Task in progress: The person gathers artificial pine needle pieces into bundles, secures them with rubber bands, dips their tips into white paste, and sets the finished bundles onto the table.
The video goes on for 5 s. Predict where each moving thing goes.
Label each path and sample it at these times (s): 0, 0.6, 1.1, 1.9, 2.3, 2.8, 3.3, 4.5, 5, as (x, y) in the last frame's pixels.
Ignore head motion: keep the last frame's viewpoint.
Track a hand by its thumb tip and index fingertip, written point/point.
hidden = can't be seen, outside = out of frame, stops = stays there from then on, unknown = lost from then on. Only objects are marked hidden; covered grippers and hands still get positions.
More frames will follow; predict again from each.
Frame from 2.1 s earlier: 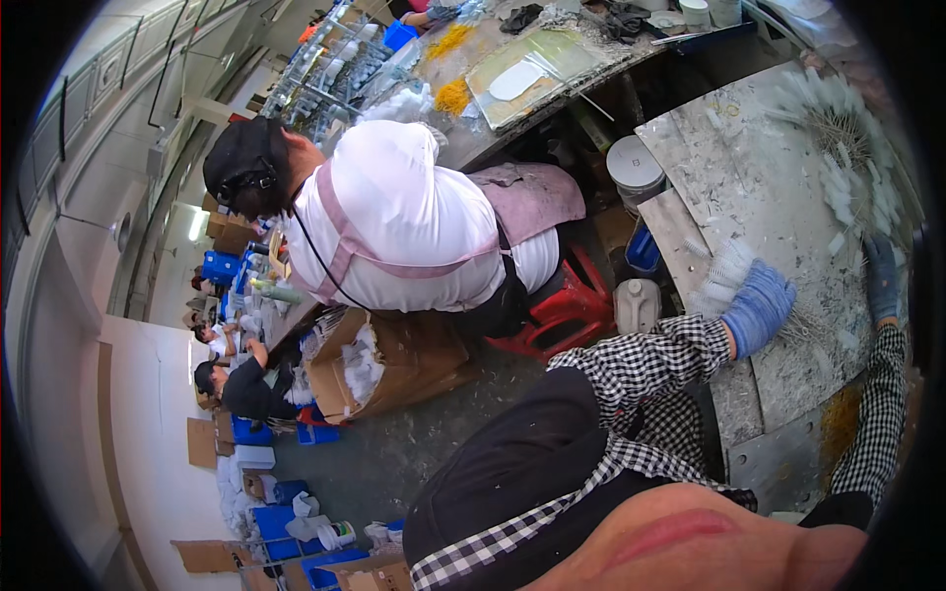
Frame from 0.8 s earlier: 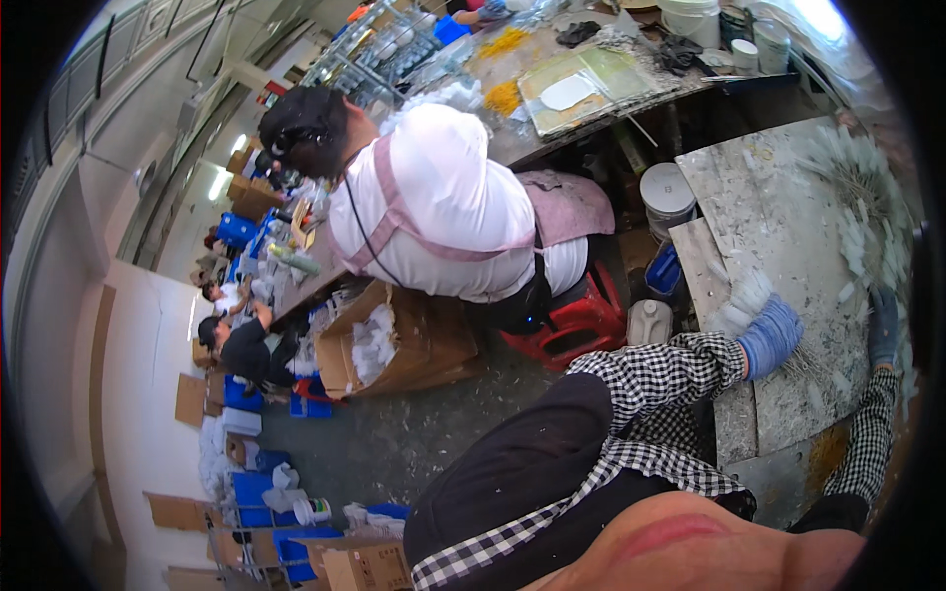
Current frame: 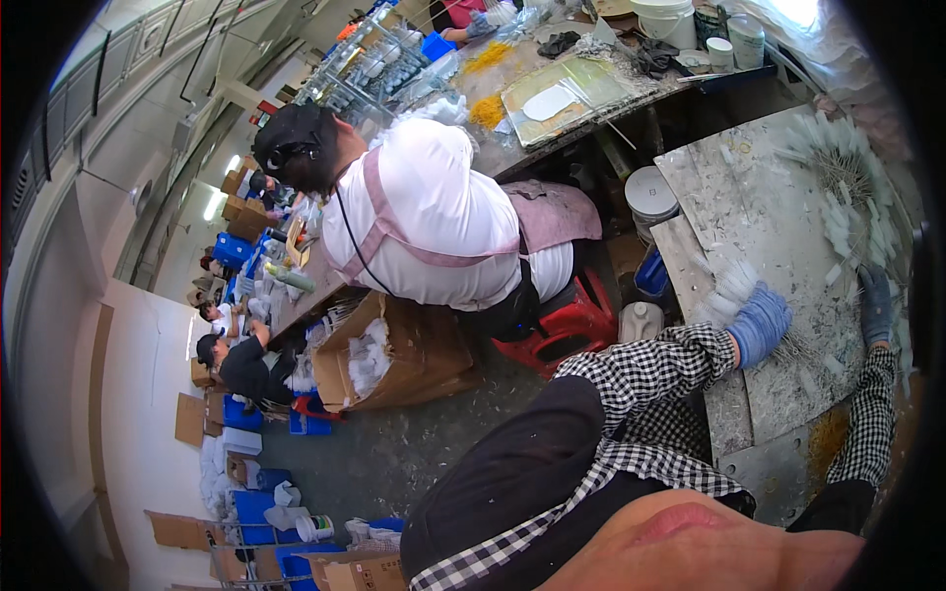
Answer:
bundle of white bristle sprigs on wire stems: (748, 309) (747, 306) (744, 301) (734, 262) (751, 268) (749, 268) (719, 243) (811, 381) (762, 464)
left hand: (774, 332)/(781, 311) (773, 331)/(779, 313) (774, 326)/(780, 309) (770, 285)/(771, 280) (772, 300)/(777, 284) (776, 288)/(779, 283) (744, 266)/(749, 253) (840, 363)/(853, 347) (783, 487)/(797, 471)
right hand: (870, 291)/(865, 269) (868, 290)/(862, 268) (868, 285)/(863, 263) (868, 282)/(866, 261) (791, 316)/(795, 264) (812, 311)/(808, 264) (856, 308)/(848, 291) (794, 437)/(816, 420) (753, 495)/(761, 483)

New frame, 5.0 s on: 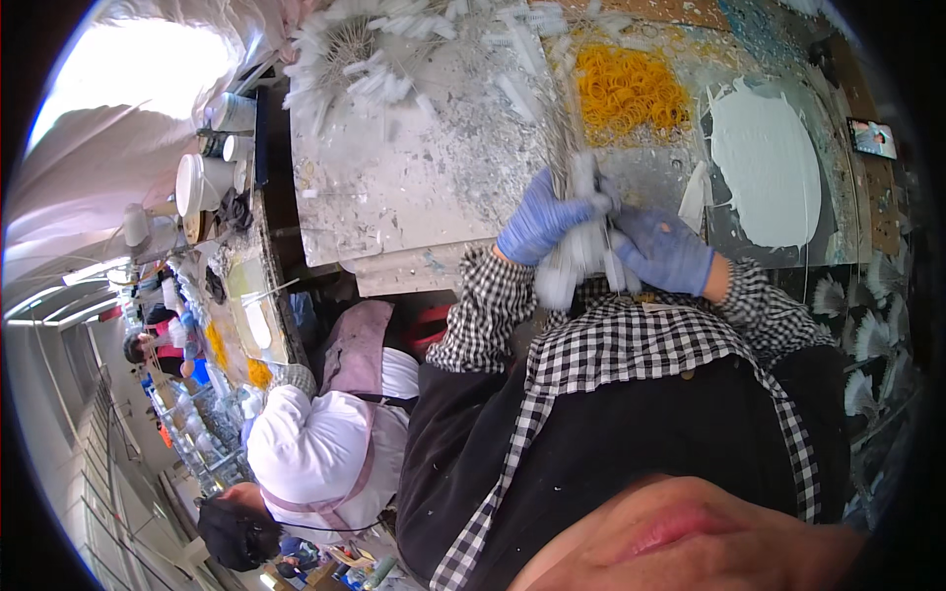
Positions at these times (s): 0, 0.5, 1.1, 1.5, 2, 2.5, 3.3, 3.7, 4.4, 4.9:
bundle of white bristle sprigs on wire stems: (579, 229) (631, 289) (614, 285) (560, 270) (597, 261) (566, 266) hidden hidden (608, 180) (612, 199)
left hand: (608, 209)/(602, 175) (653, 284)/(657, 231) (638, 273)/(629, 238) (563, 254)/(556, 223) (619, 244)/(594, 215) (553, 231)/(556, 197) (614, 151)/(607, 138) (627, 170)/(619, 152) (619, 211)/(596, 141) (607, 228)/(596, 168)
right hand: (618, 238)/(613, 217) (602, 68)/(572, 69) (567, 6)/(548, 14) (616, 231)/(593, 226) (566, 207)/(547, 180) (621, 270)/(605, 276) (585, 206)/(552, 175) (575, 279)/(530, 216) (603, 228)/(612, 154) (616, 232)/(627, 173)

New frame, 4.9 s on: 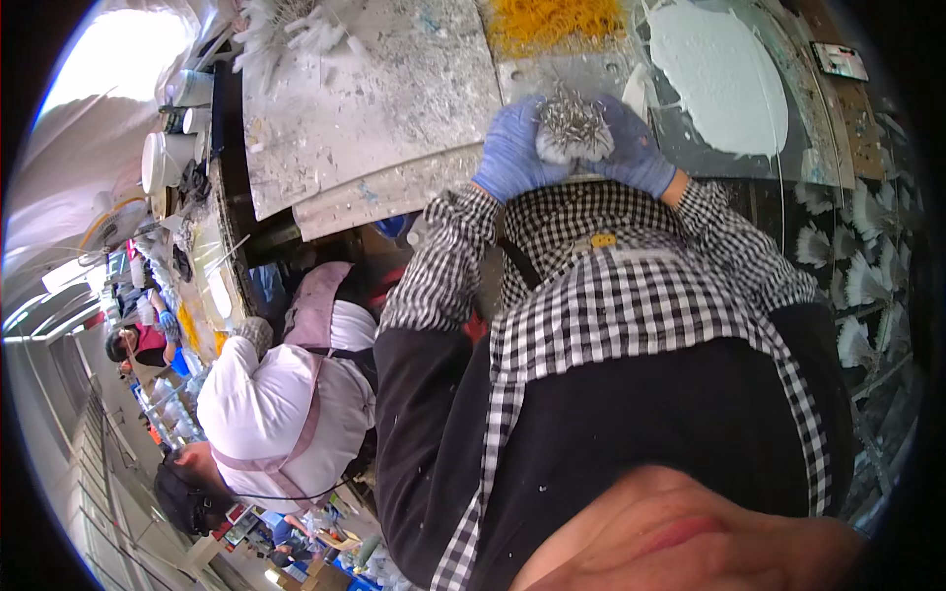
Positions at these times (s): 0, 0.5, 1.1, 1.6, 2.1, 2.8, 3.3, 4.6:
bundle of white bristle sprigs on wire stems: (572, 129) (585, 189) (589, 191) (590, 183) (522, 252) (538, 226) (567, 212) (571, 93)
left hand: (570, 162)/(553, 99) (594, 233)/(583, 213) (581, 244)/(570, 218) (557, 238)/(543, 217) (559, 263)/(540, 241) (583, 242)/(564, 209) (576, 250)/(572, 222) (609, 76)/(591, 56)
right hand: (579, 163)/(586, 99) (597, 249)/(578, 212) (613, 237)/(609, 205) (638, 226)/(640, 184) (667, 144)/(659, 123) (629, 194)/(638, 171) (575, 266)/(563, 229) (556, 159)/(572, 77)

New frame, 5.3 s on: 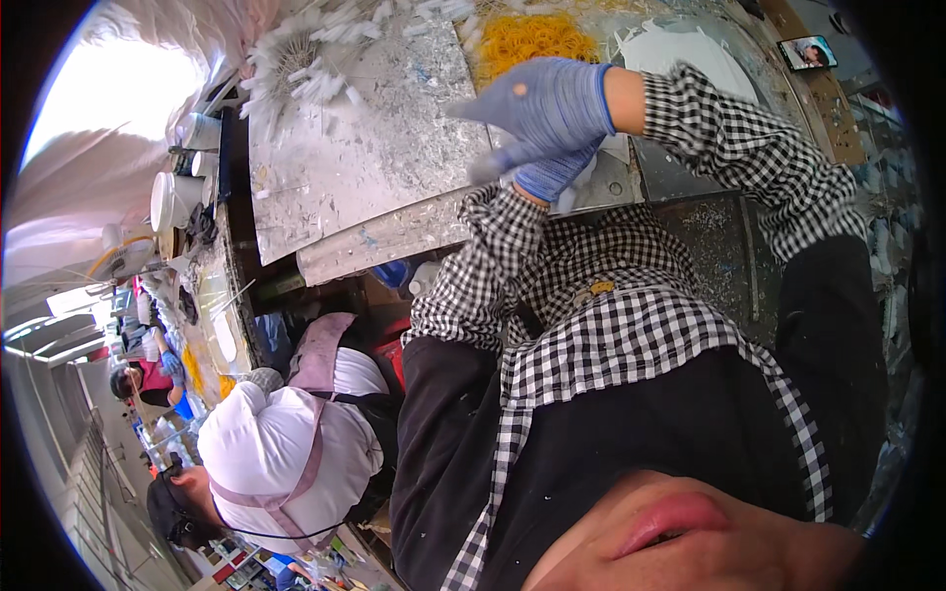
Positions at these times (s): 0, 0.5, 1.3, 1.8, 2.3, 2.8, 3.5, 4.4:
bundle of white bristle sprigs on wire stems: (573, 170) (562, 150) (539, 112) (555, 100) hidden hidden hidden hidden
left hand: (572, 96)/(577, 85) (540, 96)/(544, 78) (524, 76)/(514, 47) (561, 60)/(581, 63) (572, 96)/(571, 89) (582, 100)/(584, 92) (556, 90)/(576, 76) (736, 57)/(733, 50)
right hand: (493, 147)/(436, 117) (467, 203)/(383, 122) (533, 145)/(519, 102) (536, 154)/(545, 131) (535, 155)/(534, 110) (533, 142)/(532, 94) (515, 149)/(519, 128) (670, 76)/(677, 56)

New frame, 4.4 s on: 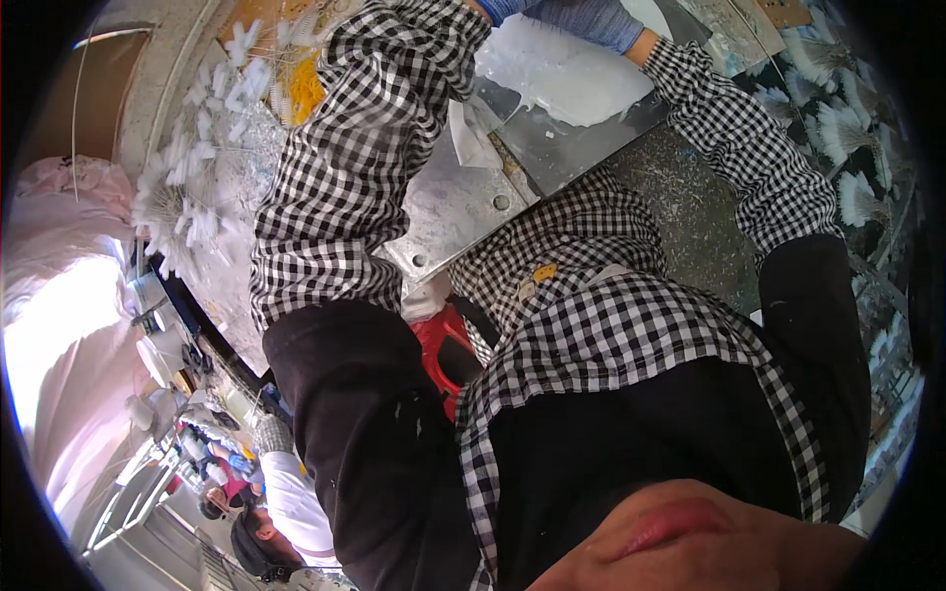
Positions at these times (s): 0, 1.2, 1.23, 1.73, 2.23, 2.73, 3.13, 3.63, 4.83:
bundle of white bristle sprigs on wire stems: hidden hidden hidden hidden outside (315, 190) (232, 151) (302, 185) (300, 170)
yellow rubber band: hidden hidden hidden hidden hidden hidden (286, 78) (284, 54) (266, 187)
left hand: outside outside outside outside (595, 11)/outside (382, 180)/(379, 178) (279, 135)/(257, 126) (287, 121)/(295, 110) (364, 150)/(353, 118)
right hand: (518, 4)/outside (514, 13)/outside (519, 12)/outside (509, 15)/outside (515, 42)/(505, 0) (347, 80)/(343, 65) (301, 77)/(302, 64) (299, 67)/(272, 68) (332, 370)/(278, 375)

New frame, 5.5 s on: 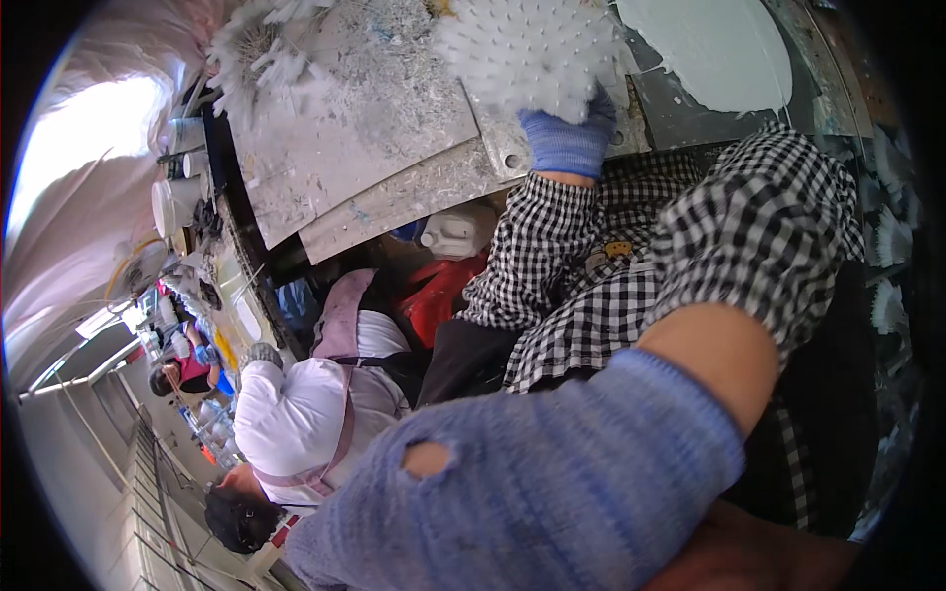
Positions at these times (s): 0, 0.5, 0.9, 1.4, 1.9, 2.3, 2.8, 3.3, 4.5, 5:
bundle of white bristle sprigs on wire stems: (529, 52) (512, 58) (539, 83) (508, 100) (512, 82) (521, 61) (556, 32) (656, 23) hidden hidden
yellow rubber band: hidden hidden hidden (406, 58) outside outside outside hidden hidden hidden
left hand: (511, 71)/(545, 49) (484, 88)/(531, 51) (462, 86)/(526, 53) (454, 61)/(472, 49) (467, 23)/(483, 0) (478, 2)/outside outside outside outside outside
right hand: outside (527, 321)/(509, 335) (647, 202)/(624, 218) (642, 11)/(612, 4) (571, 77)/(567, 55) (581, 77)/(573, 41) (602, 31)/(583, 16) (659, 0)/outside (679, 0)/outside (679, 5)/outside

